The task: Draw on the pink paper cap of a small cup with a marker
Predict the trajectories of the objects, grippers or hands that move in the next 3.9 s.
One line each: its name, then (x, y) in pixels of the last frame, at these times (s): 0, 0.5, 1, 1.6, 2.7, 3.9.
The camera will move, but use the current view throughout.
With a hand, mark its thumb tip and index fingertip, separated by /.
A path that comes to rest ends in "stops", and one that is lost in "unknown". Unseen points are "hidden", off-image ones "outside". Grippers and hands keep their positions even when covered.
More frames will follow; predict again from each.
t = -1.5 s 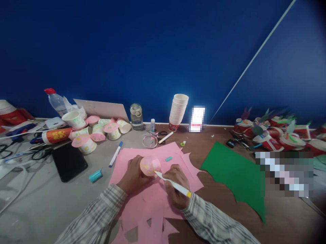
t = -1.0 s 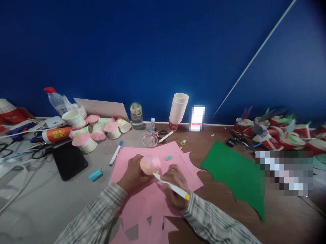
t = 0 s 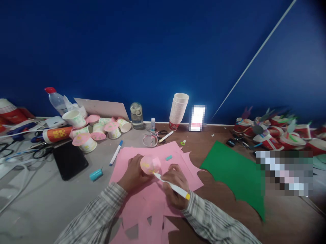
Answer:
right hand: (164, 181)/(160, 181) (164, 182)/(160, 180) (169, 182)/(163, 175) (165, 183)/(159, 175) stops

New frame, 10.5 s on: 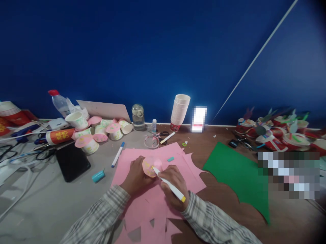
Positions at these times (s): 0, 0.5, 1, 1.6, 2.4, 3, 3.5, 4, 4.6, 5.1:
white marker with yellow end: (169, 184) (169, 184) (169, 185) (169, 185) (169, 186) (173, 184) (178, 175) (177, 167) (179, 172) (176, 182)
left hand: (156, 176)/(152, 166) (156, 177)/(153, 166) (156, 177)/(154, 168) (155, 176)/(154, 167) (155, 176)/(153, 167) (156, 177)/(154, 167) (155, 175)/(153, 157) (153, 175)/(154, 158) (154, 172)/(154, 159) (156, 175)/(154, 162)
right hand: (161, 183)/(157, 175) (162, 183)/(157, 175) (161, 184)/(157, 176) (162, 183)/(158, 177) (161, 184)/(157, 177) (166, 183)/(162, 176) (173, 173)/(168, 167) (174, 169)/(172, 155) (179, 174)/(170, 164) (171, 181)/(164, 178)

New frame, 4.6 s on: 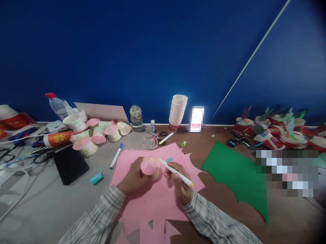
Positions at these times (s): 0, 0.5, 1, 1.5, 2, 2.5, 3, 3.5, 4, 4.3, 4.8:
white marker with yellow end: (177, 173) (174, 183) (173, 184) (176, 183) (176, 182) (176, 182) (173, 184) stops
right hand: (176, 174)/(167, 165) (169, 182)/(162, 179) (167, 182)/(161, 180) (170, 179)/(163, 179) (171, 177)/(164, 178) (170, 178)/(164, 179) (167, 181)/(161, 180) stops

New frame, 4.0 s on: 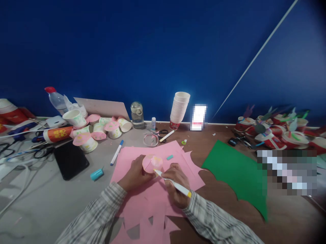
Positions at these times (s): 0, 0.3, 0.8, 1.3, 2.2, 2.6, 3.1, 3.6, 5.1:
white marker with yellow end: (173, 183) (174, 183) (174, 183) (174, 182) (178, 176) (177, 174) (178, 174) (177, 173) (174, 177)
right hand: (167, 180)/(161, 178) (167, 180)/(162, 179) (168, 179)/(162, 179) (168, 178)/(161, 178) (173, 172)/(165, 172) (173, 171)/(166, 171) (172, 170)/(166, 170) (172, 169)/(166, 169) (168, 173)/(162, 172)

